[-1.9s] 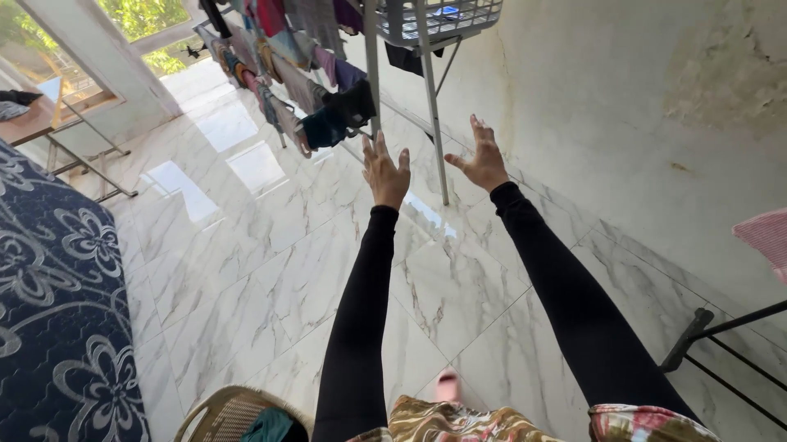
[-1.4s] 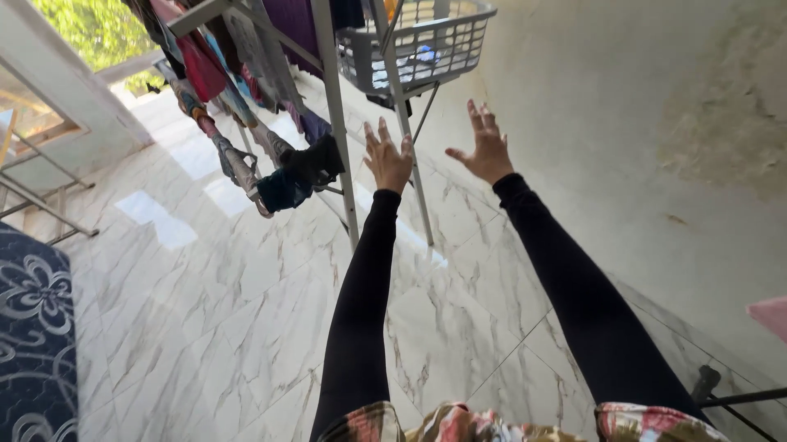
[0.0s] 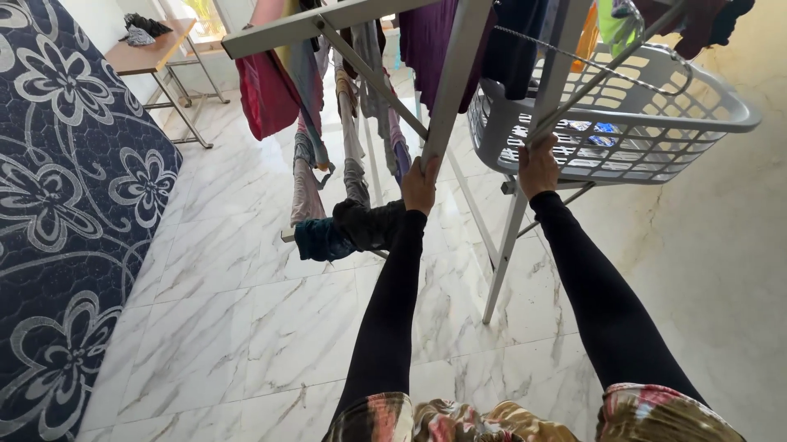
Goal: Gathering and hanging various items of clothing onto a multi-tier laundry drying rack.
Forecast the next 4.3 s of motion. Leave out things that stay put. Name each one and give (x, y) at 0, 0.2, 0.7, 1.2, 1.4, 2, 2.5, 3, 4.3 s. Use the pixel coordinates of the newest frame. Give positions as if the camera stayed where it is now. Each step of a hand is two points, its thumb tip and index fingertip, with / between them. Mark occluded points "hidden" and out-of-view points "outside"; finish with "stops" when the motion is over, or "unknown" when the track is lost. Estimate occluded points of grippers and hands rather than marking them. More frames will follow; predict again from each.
metal multi-tier drying rack: (430, 110) (413, 113) (365, 110) (329, 129) (315, 129) (337, 121) (328, 115) stops
small dark red cloth: (689, 25) (689, 25) (689, 25) (689, 25) (689, 25) (689, 25) (689, 25) (479, 49) (504, 212)
small black sock: (730, 17) (730, 17) (730, 17) (730, 17) (730, 17) (730, 17) (730, 17) (555, 56) (523, 198)
left hand: (435, 159)/(431, 168) (402, 156)/(400, 159) (325, 134)/(330, 140) (267, 139)/(280, 140) (259, 146)/(273, 145) (299, 137)/(284, 141) (494, 73)/(488, 47) (432, 75)/(417, 37) (539, 172)/(514, 167)
right hand: (519, 144)/(541, 138) (490, 146)/(509, 138) (420, 145)/(437, 133) (371, 160)/(385, 147) (363, 168)/(378, 155) (388, 178)/(403, 147) (530, 113)/(530, 111) (491, 64)/(485, 44) (554, 147)/(544, 139)

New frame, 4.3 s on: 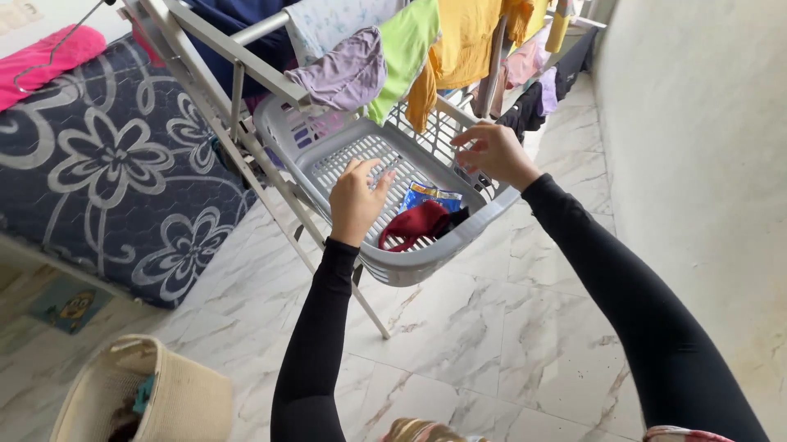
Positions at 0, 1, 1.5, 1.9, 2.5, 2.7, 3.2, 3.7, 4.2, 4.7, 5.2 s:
lavender underwear: (341, 74) (377, 62) (475, 34) (537, 18) (537, 18) (537, 18) (537, 18) (537, 18) (537, 18) (537, 18) hidden
lime green underwear: (403, 52) (403, 52) (403, 52) (364, 64) (377, 72) (370, 131) (416, 199) stops
mustard yellow shirt: (470, 43) (470, 43) (470, 43) (470, 43) (470, 43) (470, 43) (467, 3) (466, 1) (451, 1) (395, 48) (397, 141)
left hand: (393, 173)/(378, 160) (394, 130)/(370, 114) (371, 125)/(366, 109) (359, 140)/(334, 131) (358, 94)/(333, 89) (359, 135)/(350, 147) (391, 82)/(359, 73) (398, 72)/(375, 68) (371, 54)/(362, 51) (341, 151)/(342, 148) (342, 189)/(340, 191)
right hand: (458, 157)/(452, 146) (376, 73)/(372, 41) (397, 74)/(387, 64) (370, 37)/(365, 25) (366, 65)/(363, 66) (372, 64)/(366, 60) (390, 22)/(387, 19) (393, 16)/(395, 13) (387, 34)/(388, 33) (394, 85)/(386, 47) (406, 133)/(391, 127)

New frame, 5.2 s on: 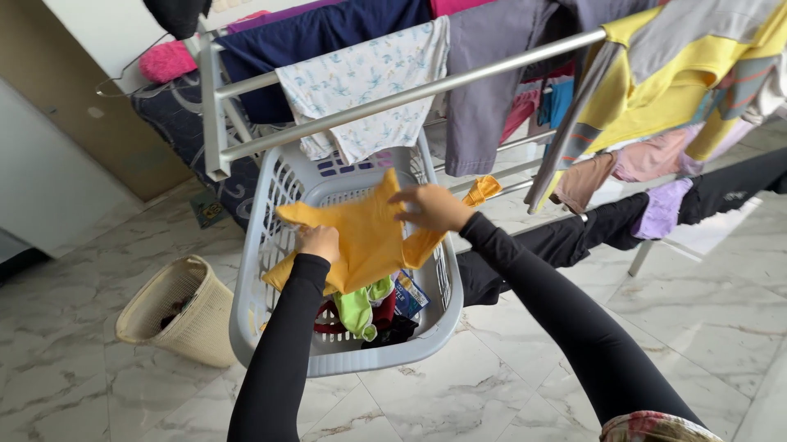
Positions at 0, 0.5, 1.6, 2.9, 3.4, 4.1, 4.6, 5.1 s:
mustard yellow shirt: (363, 236) (354, 272) stops
white garment with blue print: (366, 92) (385, 93) (388, 225) (393, 281) stops
yellow and grey sweatshirt: (670, 74) (670, 74) (670, 74) (672, 70) (647, 98) (505, 130) (332, 198) (397, 250)
left hand: (330, 238)/(329, 238) (438, 224)/(435, 187) (340, 207)/(347, 200) (600, 94)/(546, 100) (557, 124)/(547, 95) (404, 129)/(394, 100) (241, 176)/(230, 154) (390, 201)/(374, 186)
right hand: (396, 224)/(389, 207) (456, 99)/(471, 82) (407, 220)/(391, 216) (631, 100)/(654, 64) (603, 130)/(608, 111) (505, 157)/(465, 151) (380, 185)/(371, 169) (500, 101)/(513, 95)

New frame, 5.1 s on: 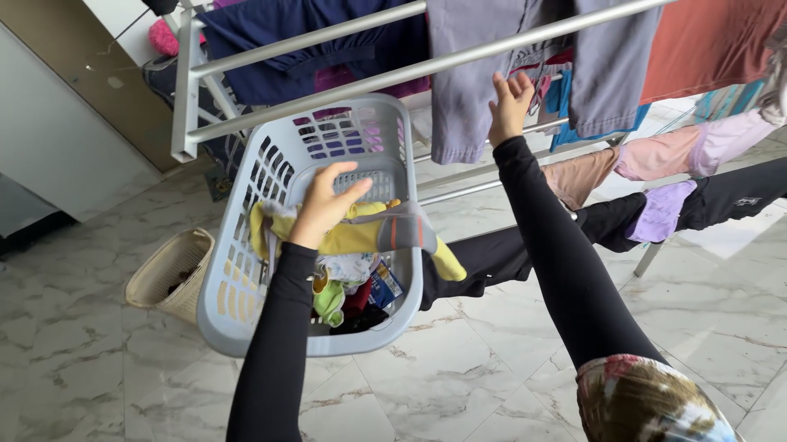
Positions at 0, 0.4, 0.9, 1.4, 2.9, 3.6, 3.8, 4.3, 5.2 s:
yellow and grey sweatshirt: (350, 230) (350, 230) (350, 230) (350, 230) (424, 236) (414, 188) stops
grey-purple trousers: (535, 49) (546, 43) (559, 62) (557, 198) (317, 206) (375, 170) stops
black garment: (480, 264) (480, 264) (480, 264) (480, 264) (480, 264) (486, 252) (488, 246) (541, 179) (332, 198)
left hand: (365, 184)/(352, 167) (450, 176)/(432, 152) (477, 123)/(422, 113) (528, 170)/(518, 145) (378, 231)/(346, 167) (478, 199)/(461, 142) (496, 207)/(489, 151) (520, 191)/(484, 128) (343, 175)/(349, 131)
right hand: (498, 80)/(515, 74) (503, 65)/(539, 62) (526, 114)/(525, 99) (535, 168)/(534, 154) (393, 194)/(383, 180) (496, 236)/(485, 217) (500, 227)/(489, 216) (546, 114)/(538, 112) (485, 109)/(469, 106)

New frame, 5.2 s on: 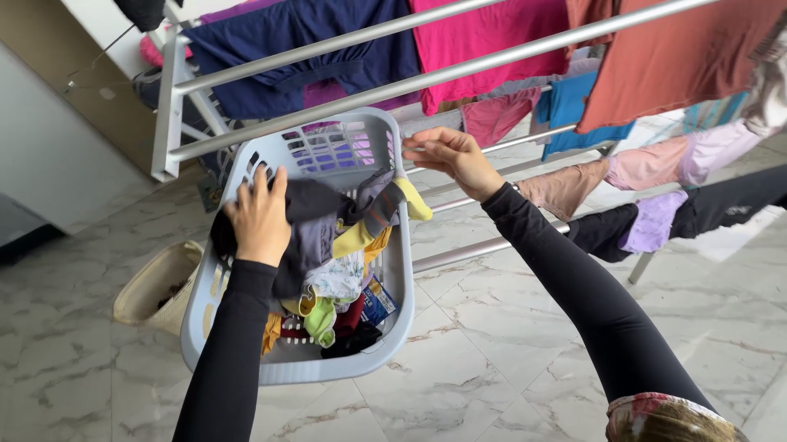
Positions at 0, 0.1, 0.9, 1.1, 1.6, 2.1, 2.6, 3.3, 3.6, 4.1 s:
black garment: (280, 233) (291, 262) (258, 262) stops
off-white shorts: (767, 80) (767, 80) outside outside outside outside (724, 34) (367, 168) (273, 220) (294, 223)
left hand: (285, 211)/(290, 166) (310, 224)/(302, 171) (585, 154)/(582, 117) (635, 123)/(629, 92) (652, 110)/(648, 77) (721, 78)/outside (606, 35)/(628, 3) (357, 156)/(341, 100) (278, 182)/(271, 166) (302, 208)/(275, 174)
right hand: (429, 143)/(414, 140) (453, 136)/(441, 129) (736, 77)/(783, 44) (752, 54)/outside (784, 18)/outside outside (639, 83)/(691, 10) (368, 137)/(348, 100) (378, 191)/(368, 177) (381, 184)/(369, 173)

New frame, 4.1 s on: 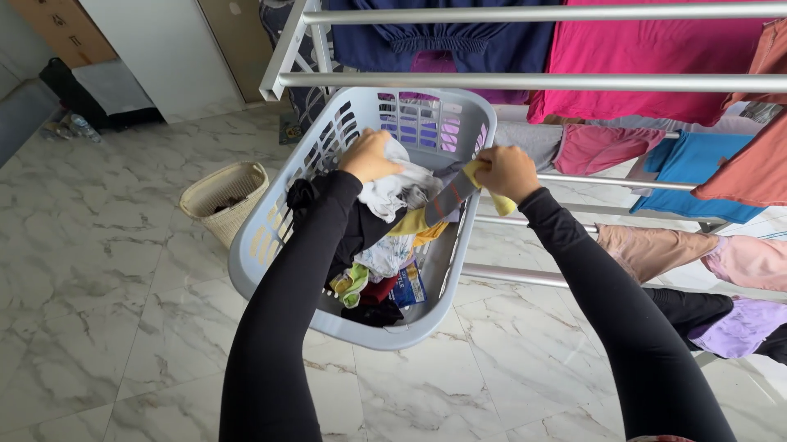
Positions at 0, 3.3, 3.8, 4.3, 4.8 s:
yellow and grey sweatshirt: (449, 199) (491, 207) (491, 207) hidden hidden
off-white shorts: (396, 184) (440, 221) stops
rust red shirt: (755, 135) (471, 91) (409, 187) (437, 185) (437, 185)
left hand: (398, 171)/(383, 128) (409, 48)/(402, 48) (388, 198)/(396, 149) (619, 97)/(611, 67) outside
right hand: (482, 173)/(474, 158) (512, 50)/(495, 50) (456, 157)/(417, 135) (663, 130)/(644, 97) unknown

